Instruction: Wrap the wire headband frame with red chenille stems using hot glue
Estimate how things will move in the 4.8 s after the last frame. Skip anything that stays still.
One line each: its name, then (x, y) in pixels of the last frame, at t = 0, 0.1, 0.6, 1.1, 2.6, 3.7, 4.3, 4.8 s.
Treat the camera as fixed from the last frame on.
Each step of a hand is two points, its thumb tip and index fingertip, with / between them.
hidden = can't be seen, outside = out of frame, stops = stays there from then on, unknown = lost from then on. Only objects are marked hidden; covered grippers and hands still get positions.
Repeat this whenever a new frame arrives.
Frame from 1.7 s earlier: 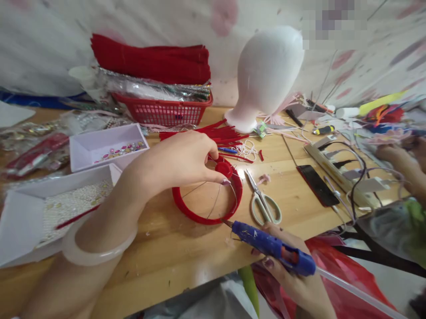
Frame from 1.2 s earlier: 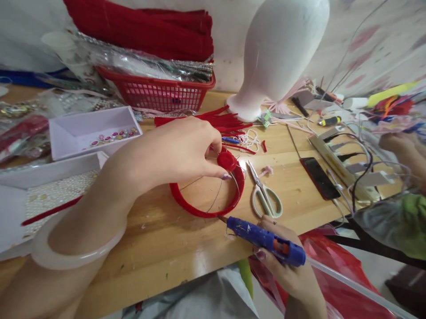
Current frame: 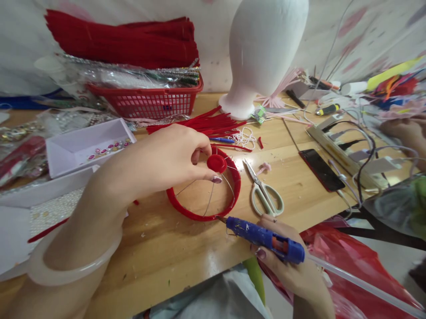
blue hot glue gun: (266, 239) (264, 239) (273, 238) (279, 236) (280, 241) (324, 209) (290, 248) (278, 243)
long red chenille stem: (49, 229) (47, 229) (45, 231) (44, 232) (41, 234) (45, 228) (46, 235) (45, 233)
left hand: (219, 175)/(206, 165) (219, 175)/(205, 165) (218, 174)/(205, 166) (219, 174)/(206, 166) (215, 170)/(208, 163) (213, 173)/(209, 170) (211, 171)/(211, 169) (210, 172)/(213, 167)
right hand: (254, 247)/(259, 251) (251, 246)/(259, 252) (259, 243)/(268, 252) (261, 237)/(271, 246) (260, 241)/(269, 248) (299, 207)/(294, 206) (259, 243)/(272, 246) (256, 239)/(266, 242)

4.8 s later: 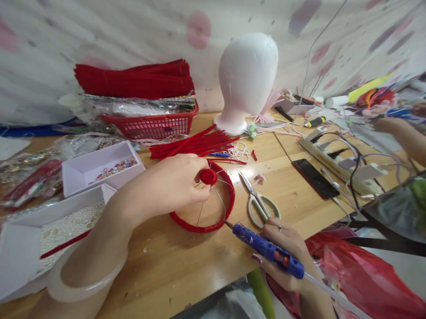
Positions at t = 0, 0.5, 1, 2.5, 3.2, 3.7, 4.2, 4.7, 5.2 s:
blue hot glue gun: (269, 250) (270, 248) (269, 246) hidden (306, 182) stops
long red chenille stem: (67, 244) (67, 241) (67, 242) (63, 243) (63, 249) hidden (229, 213) (240, 251) (248, 230)
left hand: (205, 185)/(209, 181) (205, 186)/(208, 183) (205, 185)/(206, 183) (197, 187)/(211, 191) (205, 181)/(217, 173) (196, 170)/(217, 121) (259, 238)/(256, 197) (253, 247)/(239, 208) unknown

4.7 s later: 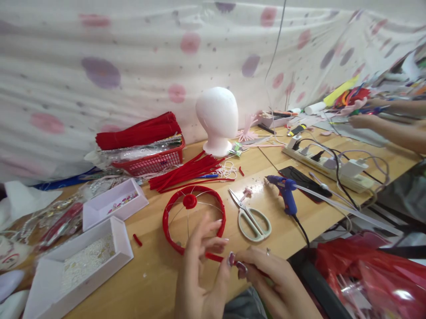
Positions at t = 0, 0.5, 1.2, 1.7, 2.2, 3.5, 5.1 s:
long red chenille stem: (217, 258) (225, 238) (233, 217) (245, 228) (267, 218) (308, 236) (250, 215)

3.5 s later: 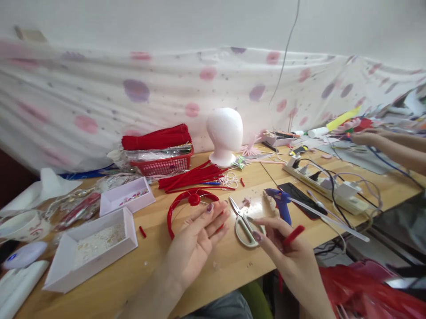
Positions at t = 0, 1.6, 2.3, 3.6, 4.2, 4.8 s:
long red chenille stem: (292, 237) (245, 218) (199, 251) (210, 248) stops
left hand: (214, 208)/(216, 206) (153, 223)/(146, 223) (189, 238)/(193, 247) (167, 218)/(176, 198) (170, 223)/(175, 200) (171, 230)/(176, 200)
right hand: (253, 233)/(252, 225) (248, 227)/(247, 229) (211, 251)/(203, 253) (201, 245)/(197, 247) (201, 245)/(197, 247) (197, 244)/(197, 247)

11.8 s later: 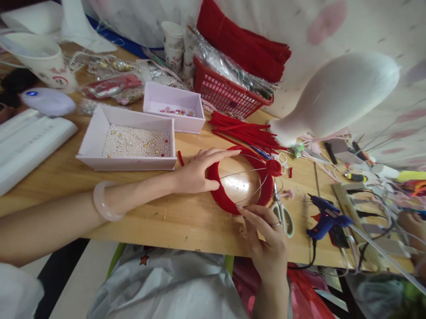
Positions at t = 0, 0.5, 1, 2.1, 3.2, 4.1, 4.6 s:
long red chenille stem: hidden hidden hidden (307, 238) (303, 227) (300, 260) (249, 267)
left hand: (217, 183)/(243, 153) (222, 183)/(242, 153) (222, 182)/(240, 153) (222, 183)/(240, 152) (225, 190)/(241, 152) (222, 169)/(229, 152) (225, 223)/(232, 210)
right hand: (251, 221)/(236, 211) (251, 221)/(236, 210) (250, 220)/(236, 210) (265, 223)/(257, 217) (264, 220)/(257, 215) (251, 230)/(240, 220) (311, 239)/(308, 237)

